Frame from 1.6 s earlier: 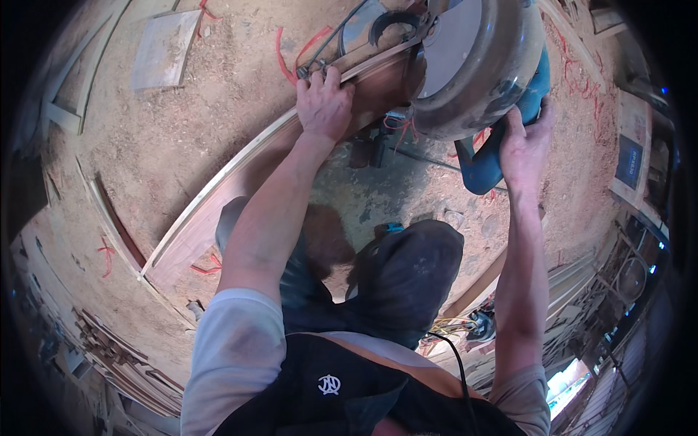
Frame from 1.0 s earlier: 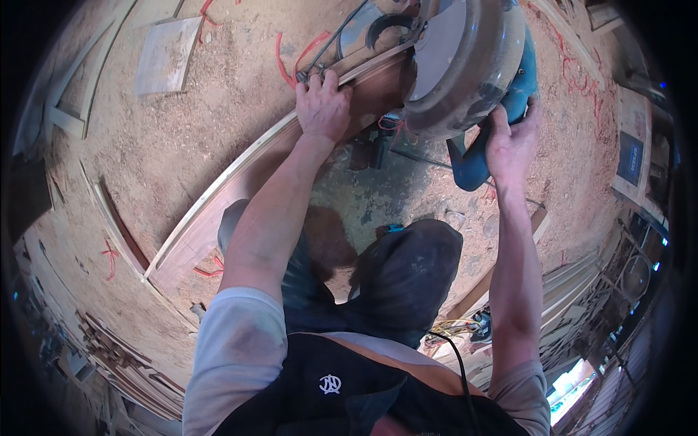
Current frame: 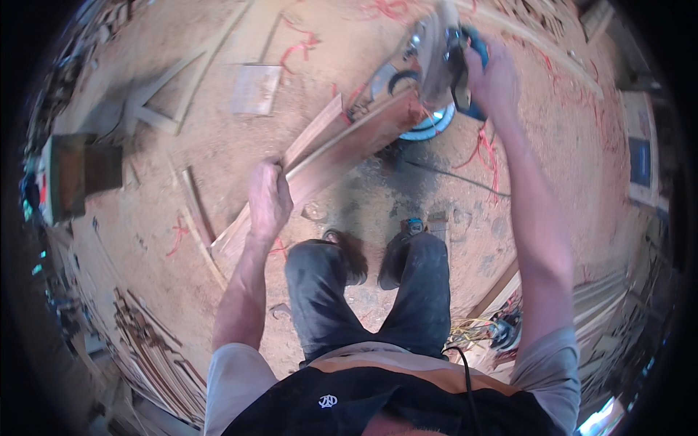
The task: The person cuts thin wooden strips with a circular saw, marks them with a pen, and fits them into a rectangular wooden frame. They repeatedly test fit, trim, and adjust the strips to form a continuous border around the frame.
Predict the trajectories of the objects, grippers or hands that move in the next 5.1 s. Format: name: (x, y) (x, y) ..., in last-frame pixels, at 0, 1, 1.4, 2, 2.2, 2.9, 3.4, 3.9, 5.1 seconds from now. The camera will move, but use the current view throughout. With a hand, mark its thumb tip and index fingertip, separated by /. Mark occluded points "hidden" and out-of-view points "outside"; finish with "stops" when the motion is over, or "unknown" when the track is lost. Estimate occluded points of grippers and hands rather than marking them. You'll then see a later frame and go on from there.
long thin wooden strip: (297, 148) (82, 406) (67, 368) (54, 322) (48, 312) (38, 279) (39, 266) (39, 237) (44, 222)
right hand: (466, 47)/(481, 37) (102, 395)/(88, 379) (82, 351)/(87, 345) (62, 309)/(66, 307) (54, 300)/(59, 301) (42, 272)/(44, 269) (42, 265)/(43, 262) (39, 238)/(40, 235) (44, 223)/(44, 221)

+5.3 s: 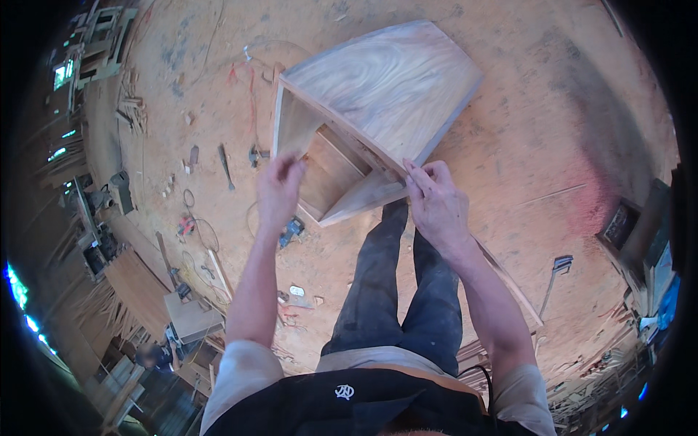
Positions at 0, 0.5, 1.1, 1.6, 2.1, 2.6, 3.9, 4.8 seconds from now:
long thin wooden strip: (395, 168) (392, 161) (393, 157) (394, 161) (391, 161) (391, 163) (414, 191) (392, 162)
left hand: (301, 164)/(296, 153) (355, 128)/(354, 115) (355, 125)/(356, 116) (351, 123)/(356, 111) (277, 71)/(280, 63) (278, 74)/(280, 66) (329, 120)/(343, 111) (344, 118)/(346, 115)

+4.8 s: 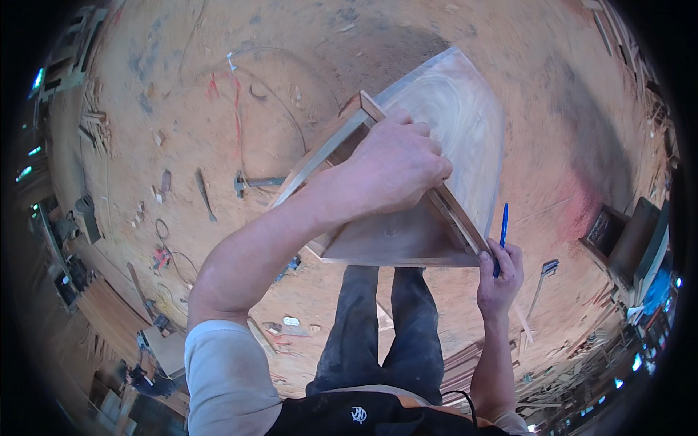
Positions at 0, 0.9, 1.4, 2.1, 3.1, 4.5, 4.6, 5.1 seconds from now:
long thin wooden strip: (471, 231) (467, 237) (461, 242) (471, 238) (458, 242) (455, 236) stops
blue pen: (503, 234) (485, 241) (479, 256) (503, 307) (438, 248) (447, 230) (447, 230) (453, 214)
left hand: (429, 182)/(430, 177) (408, 190)/(428, 181) (414, 199)/(428, 190) (395, 182)/(418, 175) (397, 148)/(408, 147) (390, 136)/(400, 135) stops
right hand: (484, 255)/(491, 240) (469, 266)/(479, 248) (469, 281)/(477, 265) (458, 319)/(472, 309) (436, 255)/(445, 241) (442, 238)/(456, 230) (443, 237)/(456, 230) (451, 232)/(462, 223)

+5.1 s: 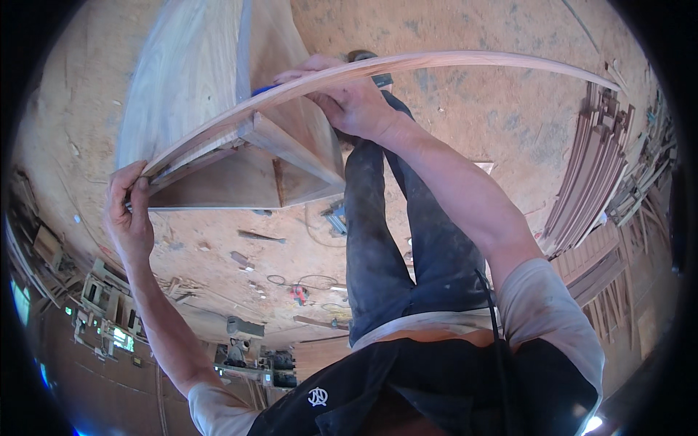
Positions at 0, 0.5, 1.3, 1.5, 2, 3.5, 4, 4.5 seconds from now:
long thin wooden strip: (347, 72) (354, 33) hidden hidden hidden hidden hidden hidden
blue pen: (265, 90) (610, 283) hidden hidden hidden hidden hidden hidden
left hand: (141, 180)/(143, 167) (116, 238)/(109, 206) unknown
right hand: (304, 93)/(286, 78) (599, 304)/(604, 262) unknown

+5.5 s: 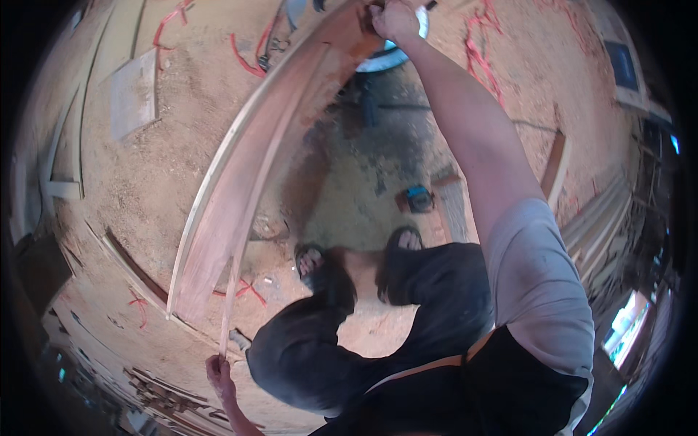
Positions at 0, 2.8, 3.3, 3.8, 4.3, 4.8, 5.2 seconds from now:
long thin wooden strip: (260, 185) (294, 51) (301, 46) (307, 43) (302, 44) (298, 45) (280, 141)
teal circular miter saw: (393, 27) hidden hidden hidden (430, 60) (408, 23) outside
left hand: (225, 362)/(219, 356) (299, 63)/(306, 52) (297, 64)/(306, 52) (295, 65)/(306, 51) (296, 64)/(305, 53) (295, 74)/(292, 66) (275, 170)/(267, 157)

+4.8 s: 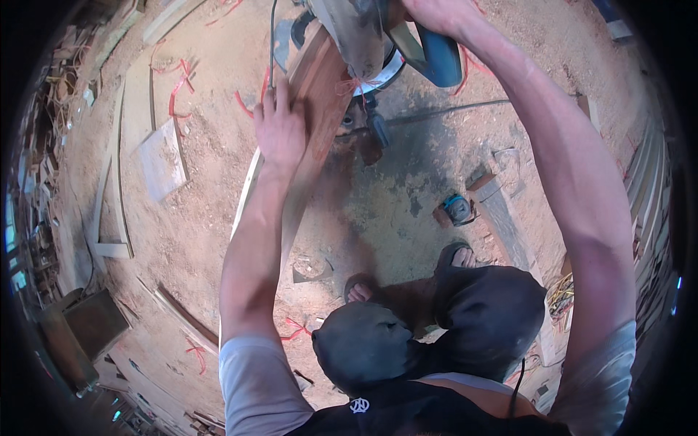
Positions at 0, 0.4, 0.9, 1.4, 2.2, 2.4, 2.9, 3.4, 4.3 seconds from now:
long thin wooden strip: (292, 87) (302, 181) hidden hidden hidden outside outside outside (88, 390)
teal circular miter saw: (382, 33) outside outside outside hidden hidden hidden hidden hidden
left hand: (298, 114)/(294, 108) (303, 210)/(293, 198) unknown

